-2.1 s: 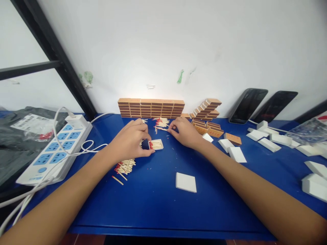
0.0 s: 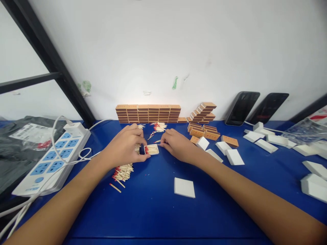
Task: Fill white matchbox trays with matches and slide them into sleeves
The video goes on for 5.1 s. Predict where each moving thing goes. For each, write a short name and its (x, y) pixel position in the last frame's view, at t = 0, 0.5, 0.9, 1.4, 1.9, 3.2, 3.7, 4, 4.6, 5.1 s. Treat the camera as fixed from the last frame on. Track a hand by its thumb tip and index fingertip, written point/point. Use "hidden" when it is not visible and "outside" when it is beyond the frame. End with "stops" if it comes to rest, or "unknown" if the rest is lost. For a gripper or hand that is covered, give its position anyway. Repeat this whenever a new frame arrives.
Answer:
few red-tipped matches: (158, 142) (158, 143) (158, 145) (161, 141) (154, 149) hidden hidden hidden hidden hidden
left hand: (149, 155)/(147, 149) (150, 155)/(147, 148) (150, 156)/(147, 149) (149, 156)/(147, 149) (152, 157)/(149, 151) (153, 160)/(150, 154) stops
right hand: (162, 143)/(164, 146) (162, 139)/(162, 143) (161, 143)/(163, 145) (166, 139)/(166, 144) (157, 147)/(159, 149) (158, 138)/(160, 142) (157, 134)/(155, 134) (158, 135)/(158, 138) (154, 141)/(155, 141) (154, 141)/(156, 143)

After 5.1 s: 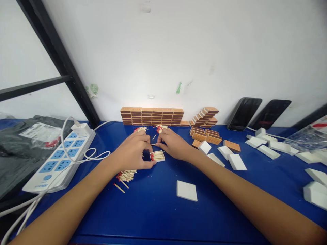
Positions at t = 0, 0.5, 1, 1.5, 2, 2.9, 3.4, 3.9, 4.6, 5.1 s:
red-tipped match: (155, 144) (162, 147) (162, 147) (162, 147) (162, 147) (162, 147) (159, 151) (157, 153) hidden hidden
right hand: (156, 143)/(159, 146) (168, 139)/(169, 140) (165, 144)/(164, 145) (169, 142)/(163, 139) (166, 138)/(163, 138) (164, 140)/(167, 143) (161, 148)/(163, 151) (163, 154)/(163, 155) (161, 152)/(163, 154) (161, 150)/(162, 151)

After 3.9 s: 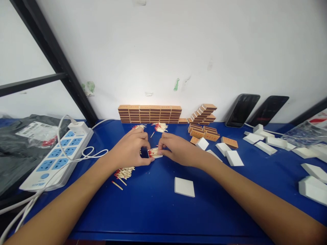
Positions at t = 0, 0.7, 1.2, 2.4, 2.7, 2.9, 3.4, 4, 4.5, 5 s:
left hand: (153, 158)/(149, 153) (153, 159)/(149, 154) (153, 159)/(149, 153) (155, 158)/(154, 156) (156, 158)/(155, 156) (156, 159)/(155, 157) (157, 162)/(154, 144) (155, 161)/(151, 153) stops
right hand: (160, 151)/(161, 152) (159, 150)/(161, 151) (159, 147)/(160, 149) (159, 152)/(158, 152) (161, 152)/(159, 153) (161, 155)/(160, 157) (165, 142)/(165, 143) (162, 133)/(162, 133) (163, 133)/(164, 135) (162, 143)/(163, 144)

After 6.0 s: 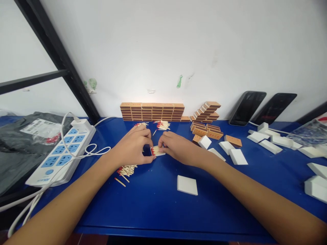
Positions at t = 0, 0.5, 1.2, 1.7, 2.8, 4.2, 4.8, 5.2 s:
white tray filled with matches: (158, 151) (159, 151) (160, 152) (159, 151) (162, 146) (166, 143) hidden hidden
orange matchbox sleeve: (197, 139) (197, 139) (197, 139) (200, 140) (177, 144) (175, 142) (236, 119) (238, 136)
white matchbox tray: (205, 142) (205, 142) (205, 142) (209, 141) hidden (216, 146) stops
left hand: (155, 157)/(152, 150) (156, 158)/(153, 150) (160, 151)/(156, 150) (158, 157)/(154, 150) (159, 153)/(158, 144) (163, 150)/(162, 141) (159, 145)/(159, 141) (159, 146)/(158, 142)
right hand: (162, 148)/(161, 150) (167, 140)/(171, 143) (210, 126)/(219, 132) (198, 142)/(203, 140) (178, 151)/(176, 141) (174, 150)/(168, 139) (229, 124)/(232, 120) (234, 144)/(232, 140)

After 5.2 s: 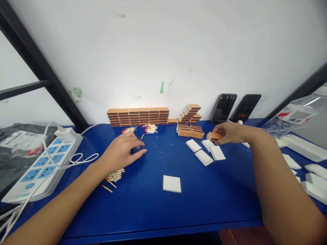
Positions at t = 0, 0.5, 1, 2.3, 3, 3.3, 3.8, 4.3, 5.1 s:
orange matchbox sleeve: (216, 135) (217, 129) (213, 133) stops
closed orange matchbox: (215, 140) (215, 133) (212, 137) stops
white matchbox tray: (217, 153) (217, 153) (217, 153) (211, 144) (156, 160) (156, 160) (155, 160) (151, 158) (153, 158)
small bunch of red-tipped matches: hidden hidden hidden hidden hidden (148, 132) (156, 140) (161, 147) (152, 154)
left hand: (146, 150)/(145, 146) (146, 151)/(145, 148) (145, 150)/(144, 148) (145, 150)/(144, 146) (151, 170)/(150, 156) (154, 170)/(151, 157) (154, 166)/(150, 159) (148, 165)/(146, 159) (151, 164)/(148, 159)
right hand: (214, 143)/(213, 139) (214, 137)/(215, 133) (211, 129)/(210, 127) (204, 142)/(207, 142) (155, 141)/(156, 141) (150, 132)/(154, 134) (157, 141)/(161, 142) (164, 147)/(167, 151) (151, 154)/(153, 157)

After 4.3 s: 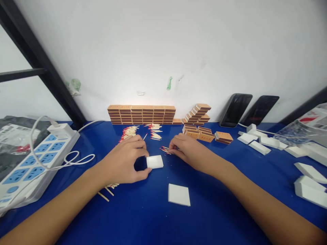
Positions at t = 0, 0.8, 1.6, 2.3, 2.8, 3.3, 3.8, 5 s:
white matchbox tray: (155, 162) (156, 162) (157, 164) (156, 162) (157, 164) (158, 164) (157, 163) (151, 156)
small bunch of red-tipped matches: (166, 150) (156, 157) (158, 164) (164, 152) (157, 163) (157, 166) (150, 158) (150, 158)
left hand: (151, 169)/(148, 162) (154, 169)/(151, 163) (153, 168)/(151, 162) (152, 168)/(150, 162) (153, 168)/(151, 163) (153, 169)/(152, 163) (152, 169)/(150, 162) (148, 162)/(144, 156)
right hand: (170, 150)/(173, 154) (155, 158)/(157, 161) (159, 161)/(158, 162) (170, 151)/(171, 154) (162, 158)/(164, 164) (161, 161)/(162, 165) (170, 151)/(172, 151) (159, 139)/(161, 142)

